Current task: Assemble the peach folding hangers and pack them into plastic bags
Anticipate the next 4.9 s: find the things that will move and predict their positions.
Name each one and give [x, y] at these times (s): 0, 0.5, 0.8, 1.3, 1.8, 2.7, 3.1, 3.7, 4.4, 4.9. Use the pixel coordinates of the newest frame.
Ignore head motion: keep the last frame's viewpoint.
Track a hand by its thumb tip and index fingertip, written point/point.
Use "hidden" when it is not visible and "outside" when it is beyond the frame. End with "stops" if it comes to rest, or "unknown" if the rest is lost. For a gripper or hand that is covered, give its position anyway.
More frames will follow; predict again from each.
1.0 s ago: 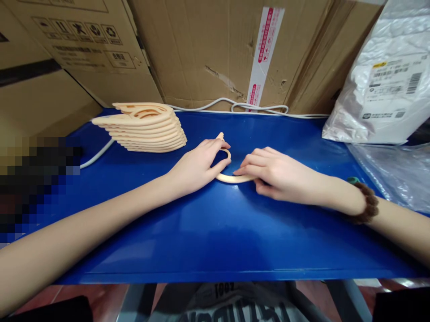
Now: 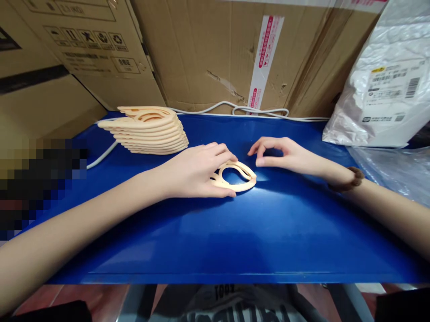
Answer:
peach folding hanger: [230, 177] [139, 101] [144, 109] stops
clear plastic bag: [396, 174] [396, 174] [396, 174] [396, 174] [396, 174] [401, 182] [325, 184] [271, 187] [254, 184] [247, 189]
left hand: [236, 191]/[239, 163] [146, 108]/[147, 86] [152, 115]/[151, 100] [204, 140]/[201, 89] [234, 191]/[239, 167] unknown
right hand: [256, 169]/[257, 165] [254, 166]/[253, 158] [254, 166]/[254, 158] [275, 158]/[274, 147] unknown

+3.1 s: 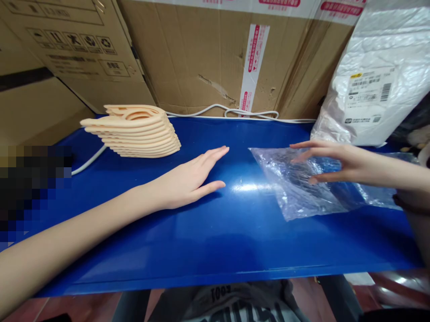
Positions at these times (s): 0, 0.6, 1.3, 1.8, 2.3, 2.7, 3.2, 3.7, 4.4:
peach folding hanger: [131, 115] [131, 115] [131, 115] [131, 115] [135, 113] [226, 163] [244, 188] [294, 163] [245, 164]
clear plastic bag: [309, 182] [261, 186] [245, 184] [238, 189] [238, 189] [238, 189] [238, 189] [238, 190] [254, 188]
left hand: [226, 184]/[228, 151] [226, 203]/[231, 168] [208, 215]/[220, 154] [187, 154]/[196, 118] [139, 124]/[138, 103] [225, 186]/[217, 134] [240, 219]/[239, 155] [188, 211]/[202, 156] [219, 188]/[210, 151]
right hand: [307, 179]/[292, 161] [282, 166]/[272, 164] [273, 193]/[260, 155] [272, 202]/[253, 175] [278, 179]/[268, 177] [276, 192]/[273, 159] [260, 211]/[256, 166] [308, 174]/[296, 130] [267, 172]/[263, 146]

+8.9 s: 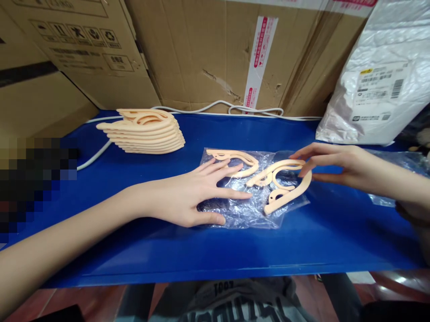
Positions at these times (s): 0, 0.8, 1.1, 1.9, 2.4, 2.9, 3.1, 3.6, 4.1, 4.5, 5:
peach folding hanger: [234, 162] [237, 168] [240, 166] [246, 166] [233, 151] [235, 153] [234, 154] [232, 157] stops
clear plastic bag: [252, 190] [260, 198] [261, 198] [257, 197] [251, 174] [247, 173] stops
peach folding hanger: [282, 183] [288, 181] [287, 184] [273, 201] [249, 181] [238, 182] [236, 183] [234, 188] stops
left hand: [227, 225]/[250, 197] [265, 269]/[291, 214] [276, 220]/[287, 201] [239, 224]/[258, 163] [232, 205]/[227, 155] [231, 196]/[230, 153] [228, 188]/[223, 148] [224, 177]/[223, 146] [222, 176]/[223, 142] [219, 176]/[225, 144] [221, 179]/[229, 138]
right hand: [308, 178]/[301, 178] [309, 183]/[293, 175] [306, 185]/[293, 179] [304, 206]/[291, 201] [279, 192]/[267, 175] [266, 188]/[253, 162] [266, 192]/[256, 169] [261, 194]/[244, 169] [264, 195]/[244, 174] [262, 198]/[242, 170] [262, 186]/[244, 165]

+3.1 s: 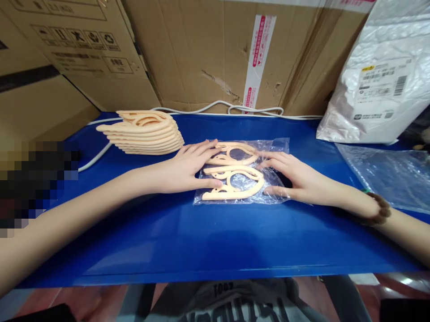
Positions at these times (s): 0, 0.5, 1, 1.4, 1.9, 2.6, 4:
left hand: [226, 188]/[222, 148] [222, 177]/[222, 146] [220, 176]/[222, 142] [217, 177]/[224, 144] [219, 179]/[228, 138] [218, 175]/[223, 144] [200, 145]/[203, 152]
right hand: [265, 192]/[255, 169] [259, 194]/[243, 170] [263, 195]/[242, 174] [260, 198]/[241, 170] [261, 186]/[243, 165] [259, 186]/[242, 165] [258, 188]/[244, 157]

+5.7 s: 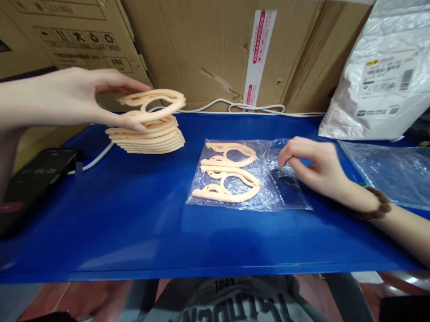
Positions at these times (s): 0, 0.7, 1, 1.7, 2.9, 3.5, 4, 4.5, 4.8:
peach folding hanger: hidden [268, 163] [320, 143] [280, 153] [232, 152] [230, 153] stops
right hand: [282, 159]/[276, 169] [273, 188]/[272, 151] [323, 160]/[312, 130] [283, 173]/[282, 147] [255, 163]/[249, 139] [254, 159]/[244, 136] [252, 157]/[245, 135] [252, 158]/[246, 138] [262, 153]/[253, 132]

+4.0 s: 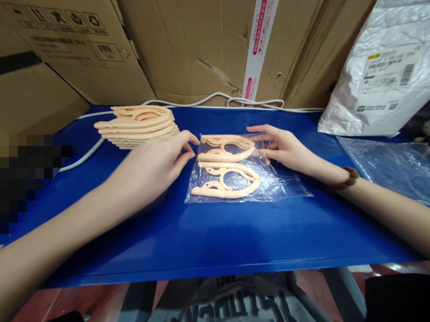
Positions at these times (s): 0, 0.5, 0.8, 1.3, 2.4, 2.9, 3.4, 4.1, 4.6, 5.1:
peach folding hanger: [138, 116] [138, 116] [141, 116] [210, 139] [298, 155] [266, 176] [243, 178] [230, 177] stops
left hand: [194, 151]/[198, 148] [133, 116]/[136, 96] [132, 114]/[137, 102] [206, 159]/[207, 117] [191, 186]/[214, 144] [196, 187]/[217, 144] [196, 192]/[174, 201] [191, 190]/[176, 199] [190, 193]/[178, 204] unknown
right hand: [253, 153]/[245, 130] [252, 154]/[246, 133] [263, 149]/[254, 127] [256, 174]/[250, 133] [298, 170]/[285, 138] [277, 193]/[257, 153] [271, 192]/[249, 144] [262, 182]/[245, 146] [259, 178]/[243, 143] [271, 157]/[260, 136]

